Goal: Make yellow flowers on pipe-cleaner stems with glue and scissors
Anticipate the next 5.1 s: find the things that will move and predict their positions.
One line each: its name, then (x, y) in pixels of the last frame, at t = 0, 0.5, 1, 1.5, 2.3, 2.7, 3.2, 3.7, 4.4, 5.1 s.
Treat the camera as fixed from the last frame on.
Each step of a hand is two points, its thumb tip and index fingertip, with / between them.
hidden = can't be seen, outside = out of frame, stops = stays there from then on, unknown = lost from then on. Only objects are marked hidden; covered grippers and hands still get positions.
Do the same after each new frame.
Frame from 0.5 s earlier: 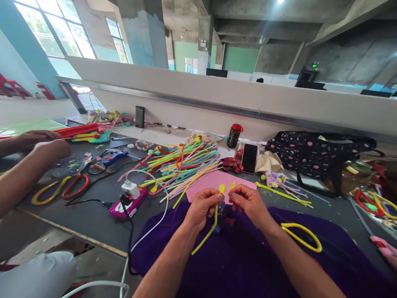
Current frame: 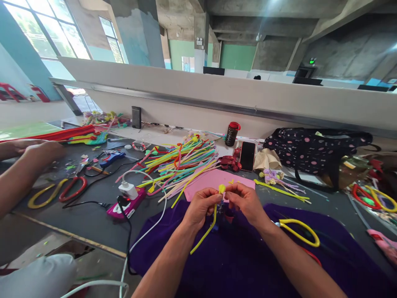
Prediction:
yellow pipe-cleaner flower with stem: (214, 222) (212, 222) (211, 226) (211, 227) (211, 226) (212, 224) (213, 225) (212, 225) (213, 224) (207, 226)
left hand: (221, 196)/(219, 199) (220, 197)/(218, 200) (217, 192)/(218, 196) (220, 194)/(222, 198) (221, 193)/(223, 197) (221, 194)/(223, 198) (224, 196)/(225, 201) (224, 197)/(225, 202) (225, 198)/(225, 203) (230, 206)/(229, 211)
right hand: (227, 194)/(225, 193) (229, 200)/(230, 207) (229, 196)/(227, 199) (234, 190)/(230, 186) (236, 188)/(232, 187) (242, 183)/(237, 180) (238, 188)/(234, 183) (240, 184)/(236, 176) (235, 190)/(235, 192) (235, 193)/(230, 197)

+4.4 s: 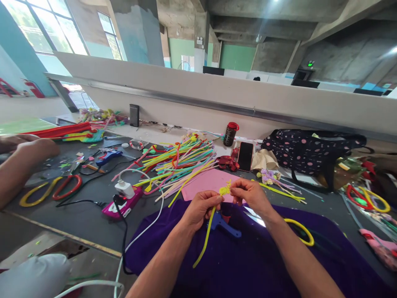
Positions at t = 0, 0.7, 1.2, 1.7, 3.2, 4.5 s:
yellow pipe-cleaner flower with stem: (210, 223) (204, 226) (204, 227) (198, 227) (198, 225) (224, 220)
left hand: (222, 198)/(222, 202) (227, 206)/(226, 211) (226, 204)/(226, 209) (217, 195)/(220, 198) (218, 193)/(222, 196) (218, 193)/(220, 192)
right hand: (232, 190)/(232, 191) (232, 193)/(226, 197) (232, 194)/(226, 199) (238, 183)/(239, 184) (230, 195)/(232, 191) (218, 196)/(220, 203)

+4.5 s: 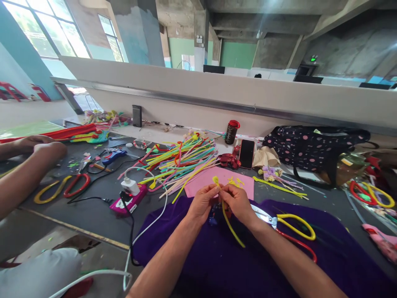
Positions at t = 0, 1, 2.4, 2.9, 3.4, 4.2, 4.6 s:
yellow pipe-cleaner flower with stem: (225, 214) (224, 220) (203, 221) (217, 224) stops
blue hot glue gun: (215, 215) (215, 215) (238, 201) (240, 201) (238, 203) (241, 204) (241, 204)
left hand: (220, 189)/(222, 188) (216, 187)/(218, 188) (211, 184)/(212, 186) (221, 189)/(221, 193) (222, 190)/(223, 195) stops
right hand: (220, 191)/(221, 198) (216, 197)/(220, 205) (252, 215)/(242, 206) (249, 214)/(239, 207) (249, 214)/(239, 208) stops

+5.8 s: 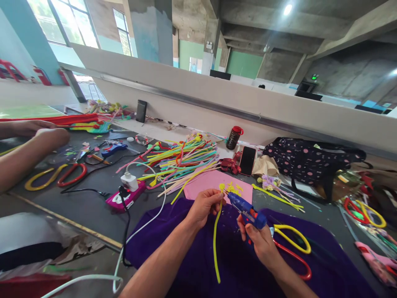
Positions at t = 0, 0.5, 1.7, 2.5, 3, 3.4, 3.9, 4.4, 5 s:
yellow pipe-cleaner flower with stem: (215, 229) (213, 228) (213, 228) (213, 227) (206, 220) (210, 226) stops
blue hot glue gun: (246, 211) (246, 210) (246, 212) (247, 213) (223, 213) (221, 213) (222, 218) stops
left hand: (224, 194)/(224, 200) (224, 195)/(224, 201) (224, 194)/(225, 199) (223, 194)/(223, 199) (214, 186)/(214, 188) (222, 192)/(221, 197) stops
right hand: (246, 224)/(238, 220) (246, 224)/(237, 220) (246, 224)/(237, 222) (248, 225)/(239, 223) (225, 228)/(226, 214) (232, 213)/(231, 207) (235, 190)/(234, 191) (241, 193)/(240, 196) (237, 194)/(236, 195)

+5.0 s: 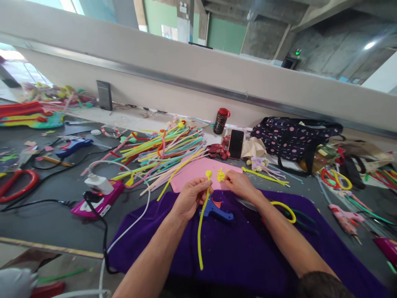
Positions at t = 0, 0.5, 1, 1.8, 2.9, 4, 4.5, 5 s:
yellow pipe-cleaner flower with stem: (200, 219) (204, 218) (205, 220) (209, 221) (203, 227) (193, 234) (191, 237) (185, 231)
small yellow petal piece: (225, 176) (222, 178) (213, 185) (216, 186) (217, 186) (225, 191) stops
left hand: (210, 183)/(211, 188) (211, 183)/(213, 190) (211, 183)/(213, 191) (215, 185)/(214, 193) (215, 188)/(215, 196) (219, 196)/(221, 202) (221, 198)/(221, 204) (221, 199)/(220, 204)
right hand: (227, 180)/(226, 182) (225, 182)/(223, 179) (218, 186)/(216, 188) (219, 187)/(218, 189) (222, 187)/(222, 189) (230, 189)/(228, 191) (229, 192)/(227, 194) (228, 192)/(227, 194)

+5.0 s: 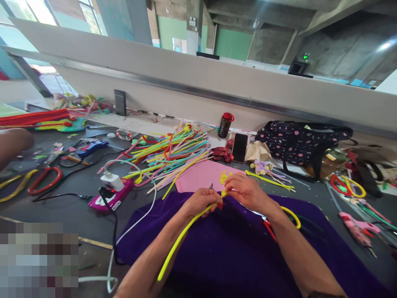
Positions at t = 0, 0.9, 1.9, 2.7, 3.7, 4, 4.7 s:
yellow pipe-cleaner flower with stem: (187, 228) (183, 223) (183, 224) (182, 221) (201, 216) (198, 217) (193, 216)
left hand: (222, 200)/(220, 204) (218, 195)/(219, 200) (220, 198)/(220, 204) (207, 185)/(210, 189) (216, 189)/(213, 192) (219, 190)/(214, 193) (211, 184)/(211, 188)
right hand: (228, 193)/(227, 194) (232, 190)/(226, 188) (224, 195)/(220, 195) (230, 181)/(232, 182) (222, 184)/(220, 185) (222, 185)/(220, 188) (220, 184)/(218, 189)

